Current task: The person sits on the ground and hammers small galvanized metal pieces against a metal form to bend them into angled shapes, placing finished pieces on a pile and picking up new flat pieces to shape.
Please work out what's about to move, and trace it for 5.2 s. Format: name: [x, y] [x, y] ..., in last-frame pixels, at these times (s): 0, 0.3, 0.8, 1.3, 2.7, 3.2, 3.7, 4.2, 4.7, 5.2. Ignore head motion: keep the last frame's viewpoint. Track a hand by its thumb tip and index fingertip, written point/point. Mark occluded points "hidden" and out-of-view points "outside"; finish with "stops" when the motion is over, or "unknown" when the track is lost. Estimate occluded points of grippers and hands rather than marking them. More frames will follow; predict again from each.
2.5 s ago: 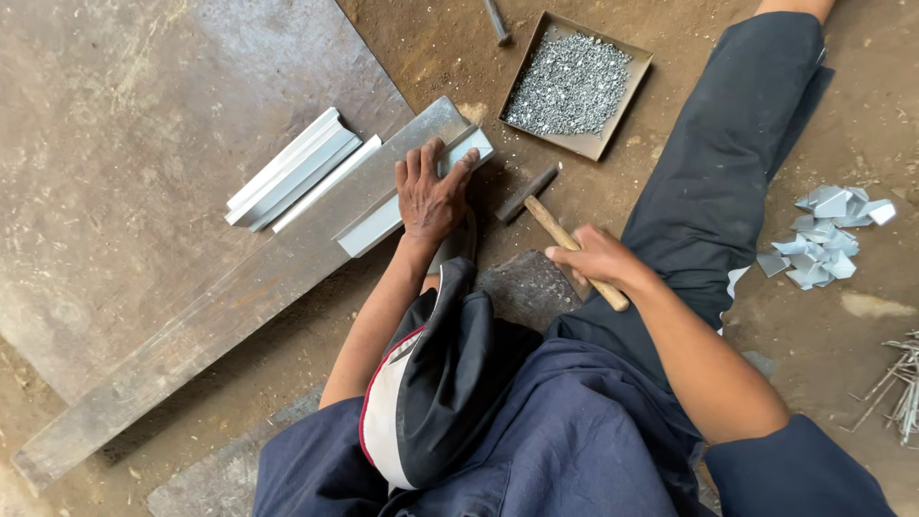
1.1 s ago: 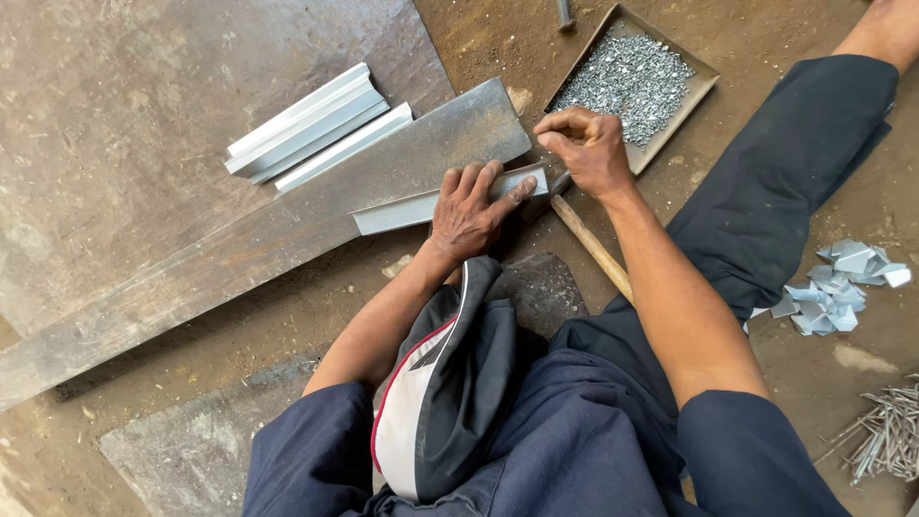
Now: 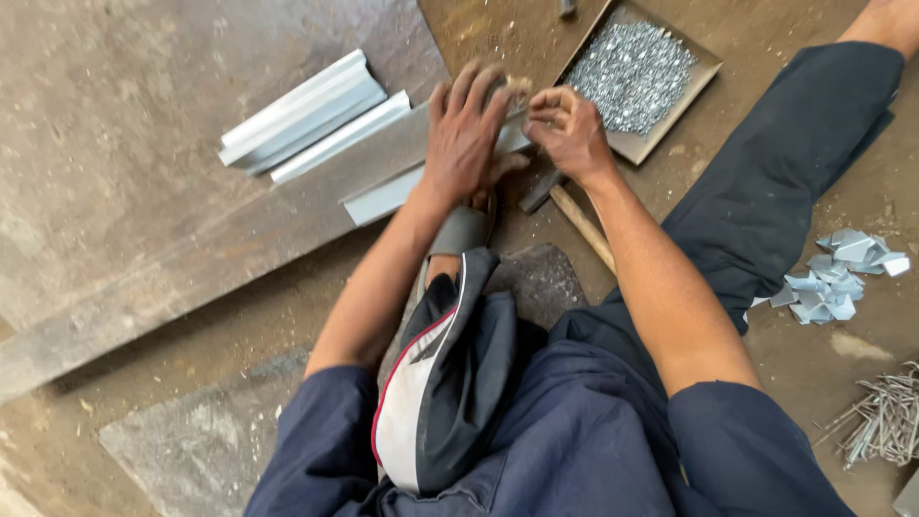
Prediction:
wooden-handled hammer: [577, 220] [577, 220] [538, 218] [530, 177] [575, 184] [534, 236] [539, 251] stops
folded galvanized metal channel: [434, 175] [375, 169] [365, 176] [377, 164] [375, 155] [407, 164] [332, 144] [347, 159] [353, 165] [358, 168]
left hand: [530, 165]/[524, 90] [459, 161]/[466, 96] [445, 163]/[451, 100] [456, 157]/[464, 91] [460, 150]/[459, 77] [448, 127]/[449, 108] [290, 192]/[293, 189] [384, 168]/[364, 137] [383, 174]/[370, 143] [365, 185]/[347, 160]
right hand: [528, 126]/[536, 99] [460, 128]/[474, 96] [513, 251]/[516, 268] [506, 220]/[507, 237] [552, 225]/[540, 263] [491, 211]/[511, 194] [402, 143]/[396, 127] [529, 146]/[535, 124] [747, 332]/[752, 334] [754, 288]/[767, 310]

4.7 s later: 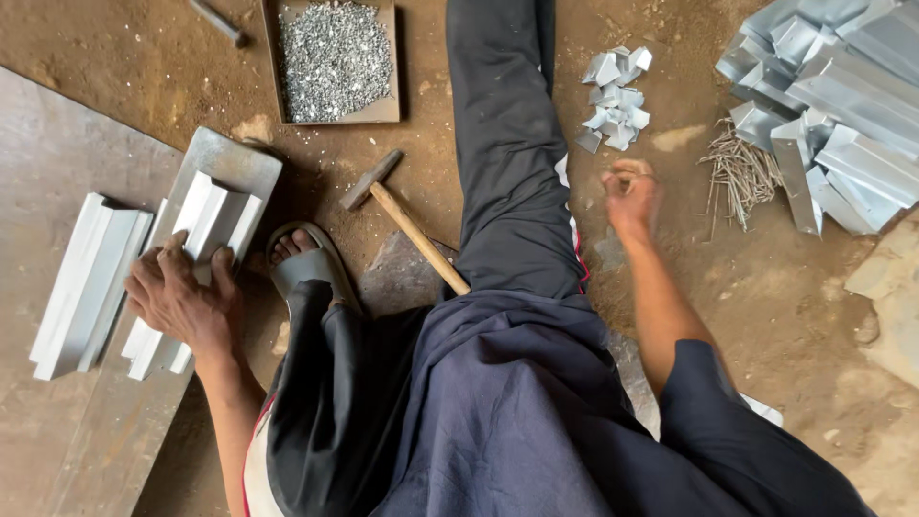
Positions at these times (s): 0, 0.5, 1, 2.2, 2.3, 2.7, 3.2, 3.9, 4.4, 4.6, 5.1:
wooden-handled hammer: [402, 223] [402, 223] [402, 223] [402, 223] [402, 223] [402, 223] [402, 223] [402, 223] [402, 223] [402, 223] [373, 161]
folded galvanized metal channel: [191, 273] [195, 272] [195, 272] [195, 272] [195, 272] [186, 266] [207, 232] [208, 234] [215, 236] [205, 235] [203, 219]
small bent metal end cap: hidden [601, 144] [394, 219] [328, 199] [322, 199] [318, 154] [264, 141] [267, 145] hidden hidden hidden
left hand: [226, 261]/[189, 244] [206, 281]/[167, 273] [358, 237]/[334, 165] [337, 211]/[340, 207] [337, 210]/[334, 209] [236, 228]/[182, 210] [248, 197]/[205, 180] [243, 198]/[209, 182] [244, 198]/[212, 181] [250, 204]/[198, 172] [250, 138]/[218, 105]
right hand: [604, 167]/[609, 166] [583, 132]/[605, 140] [408, 234]/[397, 208] [342, 211]/[317, 190] [339, 216]/[311, 193] [321, 170]/[300, 138] [276, 159]/[250, 142] [279, 165]/[250, 147] [283, 175]/[298, 177] [331, 154]/[366, 162] [380, 192]/[394, 197]

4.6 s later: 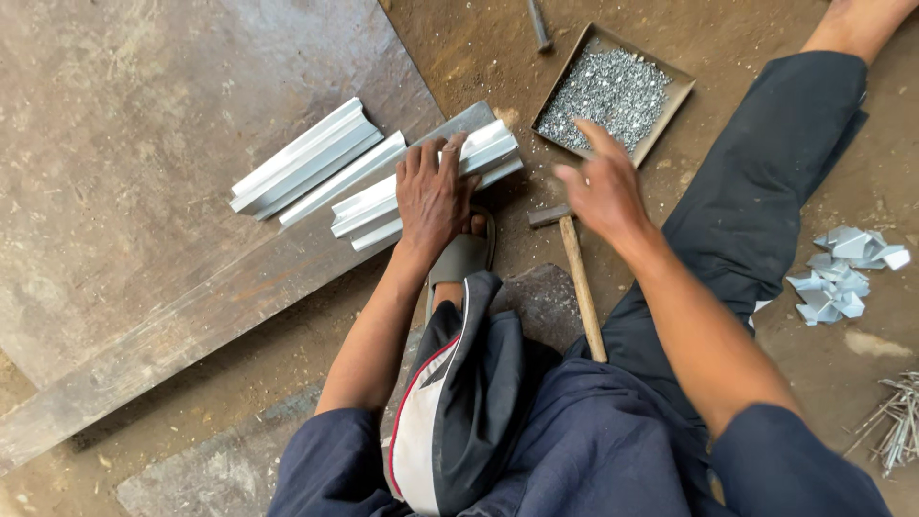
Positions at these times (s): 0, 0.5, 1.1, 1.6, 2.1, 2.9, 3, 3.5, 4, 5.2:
wooden-handled hammer: [577, 266] [603, 207] [589, 149] [590, 139] [574, 164] [569, 264] [569, 264] [569, 264] [569, 264] [567, 206]
folded galvanized metal channel: [427, 184] [431, 169] [427, 170] [422, 173] [420, 174] [412, 171] [411, 170] [413, 162] [412, 153] [417, 153]
left hand: [477, 181]/[463, 136] [516, 131]/[508, 91] [504, 133]/[502, 94] [499, 139]/[495, 101] [494, 140]/[494, 102] [511, 136]/[504, 119] [511, 137]/[505, 119] [500, 99]/[507, 110] [505, 76]/[511, 92] [504, 78]/[511, 100]
right hand: [561, 177]/[583, 199] [583, 232]/[589, 243] [571, 172]/[591, 195] [572, 168]/[589, 188] [558, 189]/[573, 208] [613, 118]/[614, 119] [611, 118]/[615, 124] [612, 128]/[613, 126] [511, 146]/[512, 139] [573, 239]/[577, 267]

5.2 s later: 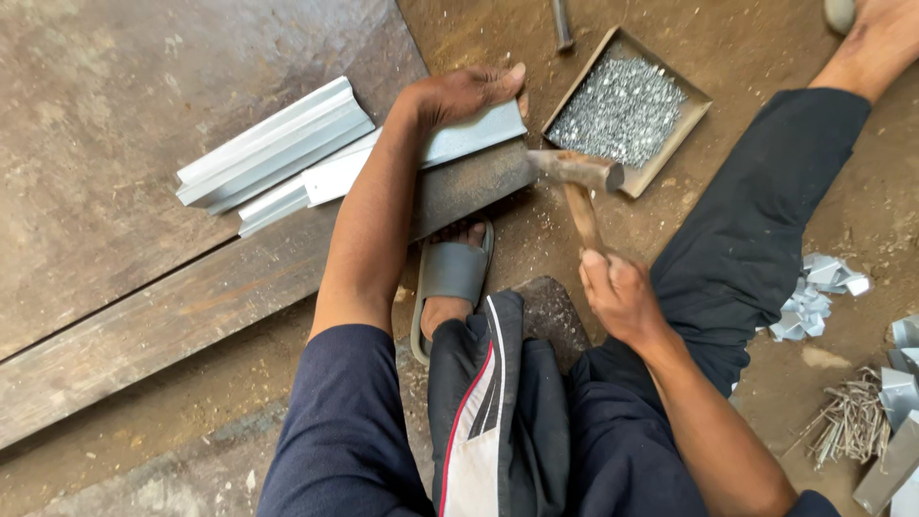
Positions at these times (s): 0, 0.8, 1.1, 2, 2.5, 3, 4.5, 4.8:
wooden-handled hammer: [586, 223] [577, 182] [771, 270] [660, 195] [618, 254] [619, 188] [582, 282] [582, 282]
folded galvanized metal channel: [418, 149] [417, 155] [417, 150] [410, 147] [460, 227] [462, 218] [462, 229] [463, 237]
left hand: [528, 75]/[522, 98] [529, 72]/[526, 87] [528, 67]/[529, 87] [514, 112]/[517, 89] [516, 201]/[540, 165] [505, 202]/[532, 165] [509, 216]/[538, 184] [515, 238]/[542, 204]
right hand: [592, 258]/[591, 286] [582, 208]/[568, 243] [663, 267]/[629, 260] [662, 249]/[634, 282] [604, 284]/[613, 311] [603, 224]/[617, 244] [564, 172]/[564, 162] [533, 174]/[531, 168]

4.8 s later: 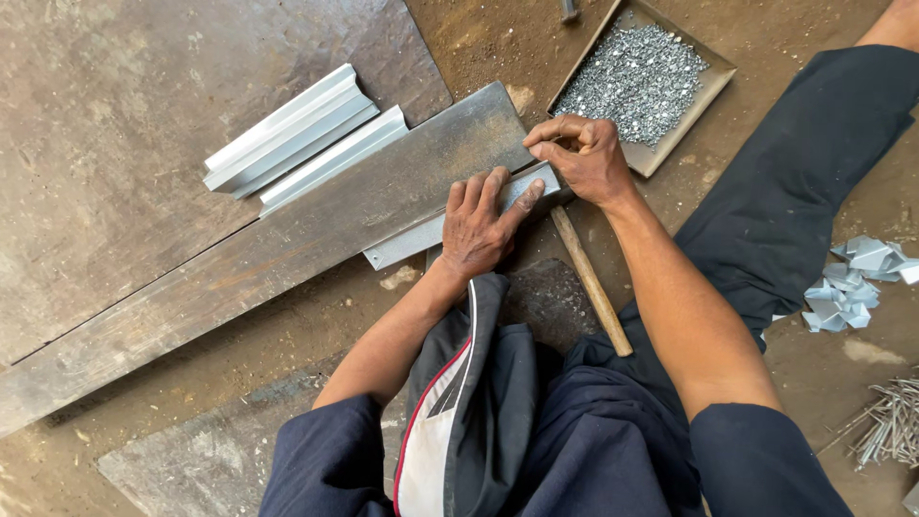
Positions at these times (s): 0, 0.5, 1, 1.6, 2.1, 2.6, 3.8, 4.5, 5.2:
wooden-handled hammer: [580, 261] [580, 261] [580, 261] [575, 250] [587, 219] [574, 204] [615, 243] [575, 255] [575, 255]
folded galvanized metal channel: [461, 215] [453, 204] [449, 201] [454, 189] [455, 192] [455, 190] [452, 189] [622, 122] outside
left hand: [514, 216]/[539, 182] [506, 189]/[528, 157] [518, 187]/[504, 115] [525, 174]/[525, 111] [525, 172]/[531, 104] [523, 176]/[529, 109] [535, 176]/[525, 104] [593, 199]/[562, 125] [477, 245]/[485, 216]
right hand: [534, 150]/[532, 144] [537, 147]/[535, 128] [531, 144]/[537, 118] [560, 270]/[585, 264] [601, 244]/[598, 265] [594, 234]/[588, 269] [614, 278]/[617, 312] [512, 249]/[544, 186] outside

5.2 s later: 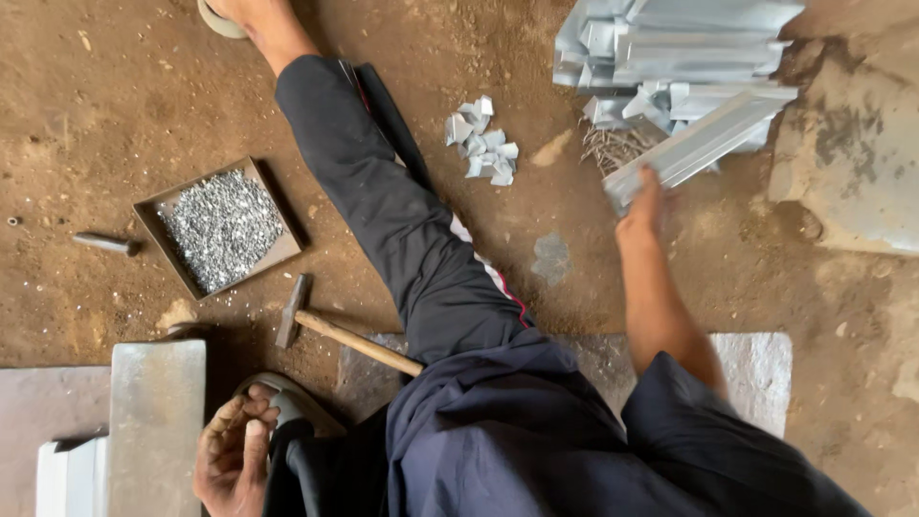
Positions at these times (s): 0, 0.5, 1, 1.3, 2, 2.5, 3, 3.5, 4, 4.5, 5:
folded galvanized metal channel: [699, 144] [740, 102] hidden hidden hidden hidden hidden hidden hidden hidden hidden
folded galvanized metal channel: [99, 513] [99, 513] [99, 513] [99, 513] [96, 504] [131, 512] [53, 432] [217, 357] [211, 348] [124, 481] [145, 504]
left hand: [249, 425]/[232, 401] [244, 434]/[225, 413] [53, 493]/outside [86, 512]/outside [103, 498]/[86, 491] [166, 486]/[121, 492] [110, 431]/[13, 430] [229, 346]/[203, 318] [216, 345]/[145, 322] [165, 461]/[106, 450] [185, 472]/[130, 468]
right hand: [647, 148]/[665, 151] [705, 56]/[721, 73] [465, 189]/[474, 176] [430, 197]/[446, 191] [443, 189]/[460, 186] [437, 188]/[452, 182] [271, 337]/[232, 273] [252, 370]/[209, 344] [239, 362]/[220, 328] [437, 163]/[442, 160] [475, 156]/[495, 144]

